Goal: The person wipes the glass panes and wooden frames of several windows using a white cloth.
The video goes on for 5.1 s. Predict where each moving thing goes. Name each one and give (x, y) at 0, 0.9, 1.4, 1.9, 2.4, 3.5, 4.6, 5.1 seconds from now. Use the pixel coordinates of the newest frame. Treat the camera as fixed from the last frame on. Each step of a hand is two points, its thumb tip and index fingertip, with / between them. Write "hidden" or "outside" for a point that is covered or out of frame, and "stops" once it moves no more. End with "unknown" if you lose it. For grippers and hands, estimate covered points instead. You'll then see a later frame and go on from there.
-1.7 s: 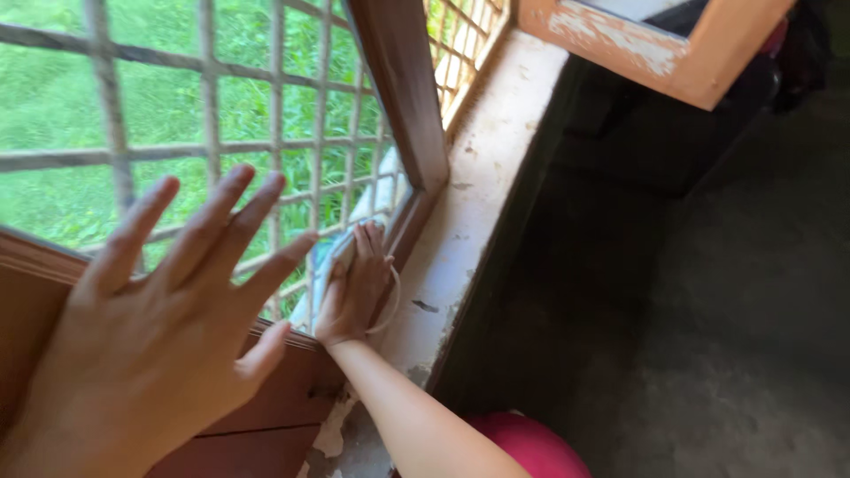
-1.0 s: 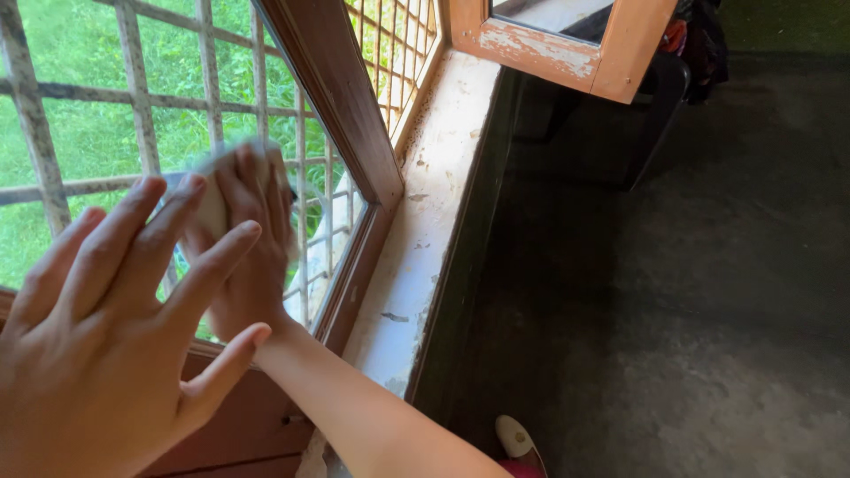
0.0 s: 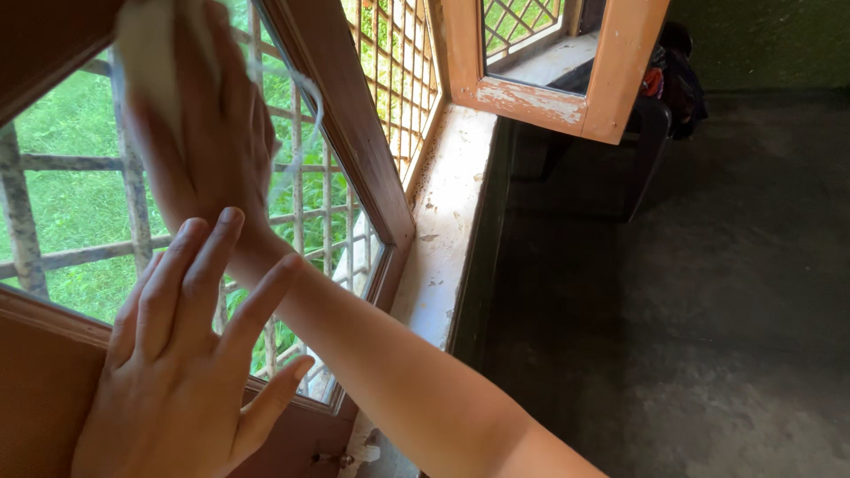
small white cloth with string loop: (166, 66) (301, 278) (383, 312) (457, 373) (649, 400) outside outside outside
left hand: (306, 352)/(285, 255) (298, 377)/(276, 268) (345, 353)/(306, 245) (449, 405)/(451, 373) outside/(810, 467) outside outside outside
right hand: (146, 130)/(187, 67) (257, 308)/(283, 265) (394, 325)/(353, 319) (588, 465)/(564, 410) outside outside outside outside

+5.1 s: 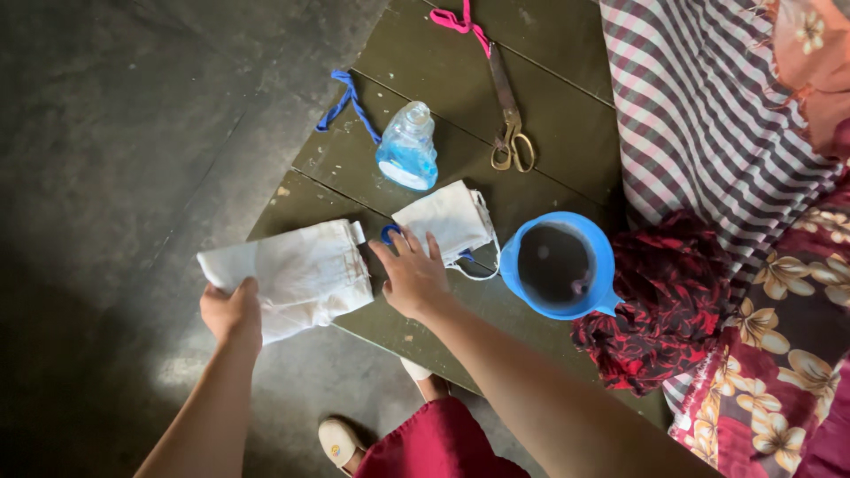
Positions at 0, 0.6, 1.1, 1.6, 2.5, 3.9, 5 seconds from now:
white cloth with pink mark: (292, 279) (242, 344) outside hidden hidden hidden hidden
left hand: (250, 282)/(238, 273) (257, 360)/(218, 320) outside unknown
right hand: (390, 284)/(376, 242) (330, 306)/(326, 244) outside unknown

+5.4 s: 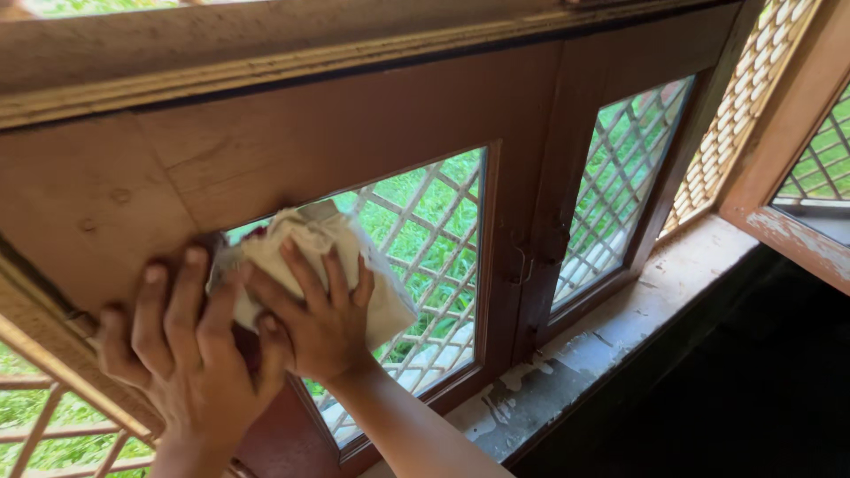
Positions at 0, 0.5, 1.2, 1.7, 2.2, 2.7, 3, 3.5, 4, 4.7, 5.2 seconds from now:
white cloth with pink mark: (319, 276) (316, 253) (352, 351) (393, 229) (438, 320) (319, 309) (366, 276) (455, 339) (427, 378) (325, 342) (441, 352)
left hand: (266, 319)/(227, 276) (285, 318)/(234, 273) (274, 318)/(237, 276) (279, 332)/(252, 292) (264, 330)/(253, 289) (283, 333)/(257, 295) (318, 339)/(314, 306) (311, 350)/(315, 306) (348, 361)/(372, 320) (306, 345)/(298, 303) (314, 336)/(320, 293)
right hand: (263, 311)/(253, 273) (269, 290)/(261, 249) (319, 359)/(324, 321) (346, 264)/(354, 214) (402, 325)/(426, 293) (283, 359)/(279, 329) (327, 321)/(330, 283) (427, 342)/(456, 312) (415, 362)/(445, 360) (262, 394)/(284, 336) (386, 346)/(409, 315)

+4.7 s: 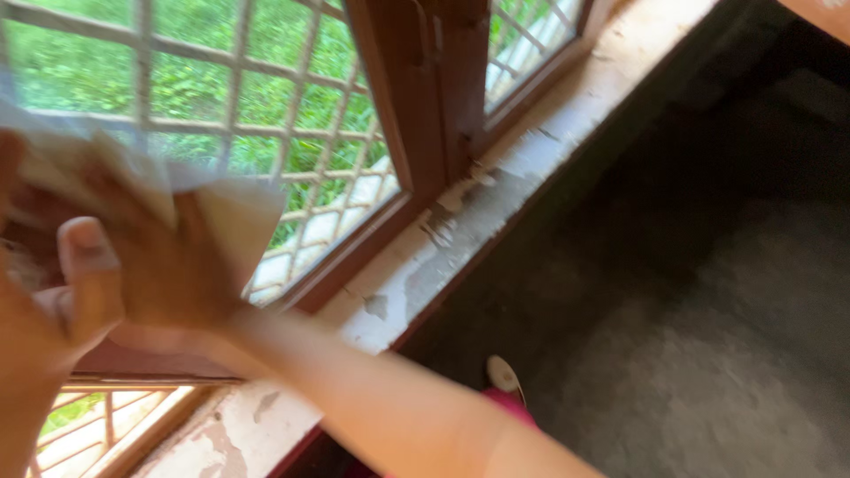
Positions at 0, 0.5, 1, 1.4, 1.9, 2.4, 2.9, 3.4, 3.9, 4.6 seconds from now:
white cloth with pink mark: (153, 212) (362, 198) outside (229, 17) (186, 182) (378, 123) (351, 187) (287, 283) (383, 236) outside
left hand: (131, 222)/(88, 156) (127, 206)/(100, 131) (142, 288)/(79, 196) (167, 226)/(115, 143) (172, 211)/(129, 129) (163, 206)/(135, 117) (265, 228)/(287, 163) (264, 230)/(279, 165) (322, 211)/(261, 144) outside
right hand: (57, 310)/(55, 215) (281, 202)/(307, 155) outside (194, 70)/outside (135, 251)/(102, 194) (327, 146)/(346, 108) (308, 203)/(312, 165) (303, 227)/(325, 209) (346, 165)/(318, 154) (676, 21)/outside

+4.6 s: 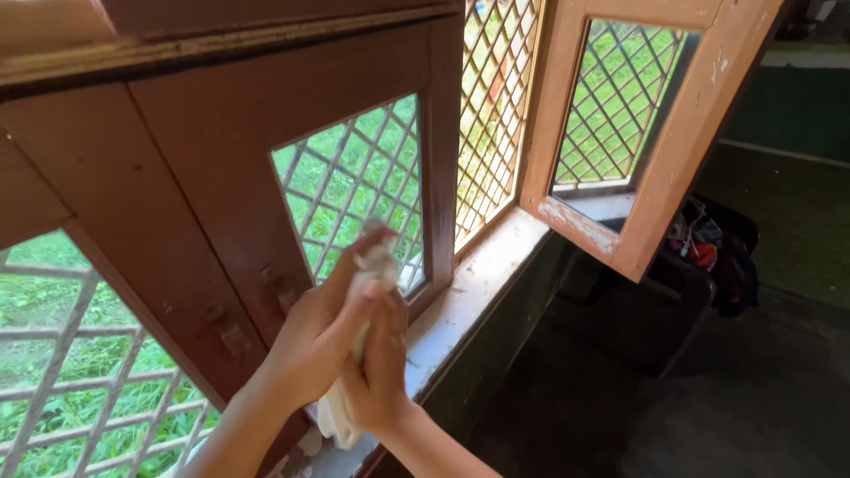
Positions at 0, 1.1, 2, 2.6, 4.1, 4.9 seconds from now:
white cloth with pink mark: (361, 325) (295, 202) (304, 248) (400, 217) (372, 313) (277, 257)
left hand: (369, 285)/(374, 245) (245, 201)/(235, 139) (285, 231)/(287, 176) (335, 276)/(362, 230) (354, 291)/(367, 235) (259, 278)/(244, 226)
right hand: (338, 340)/(368, 280) (276, 213)/(287, 171) (275, 260)/(275, 234) (369, 220)/(379, 199) (346, 291)/(352, 289) (281, 251)/(270, 255)

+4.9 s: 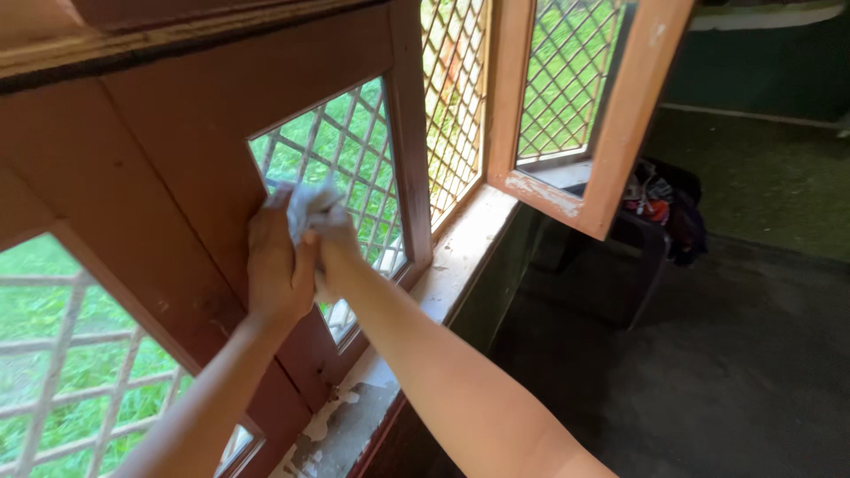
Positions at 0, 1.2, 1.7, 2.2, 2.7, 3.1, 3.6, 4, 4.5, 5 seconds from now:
white cloth with pink mark: (311, 219) outside outside outside outside outside outside outside stops
left hand: (309, 231)/(289, 186) outside outside outside outside outside outside outside outside outside
right hand: (307, 217)/(295, 223) outside outside outside outside outside outside outside outside outside

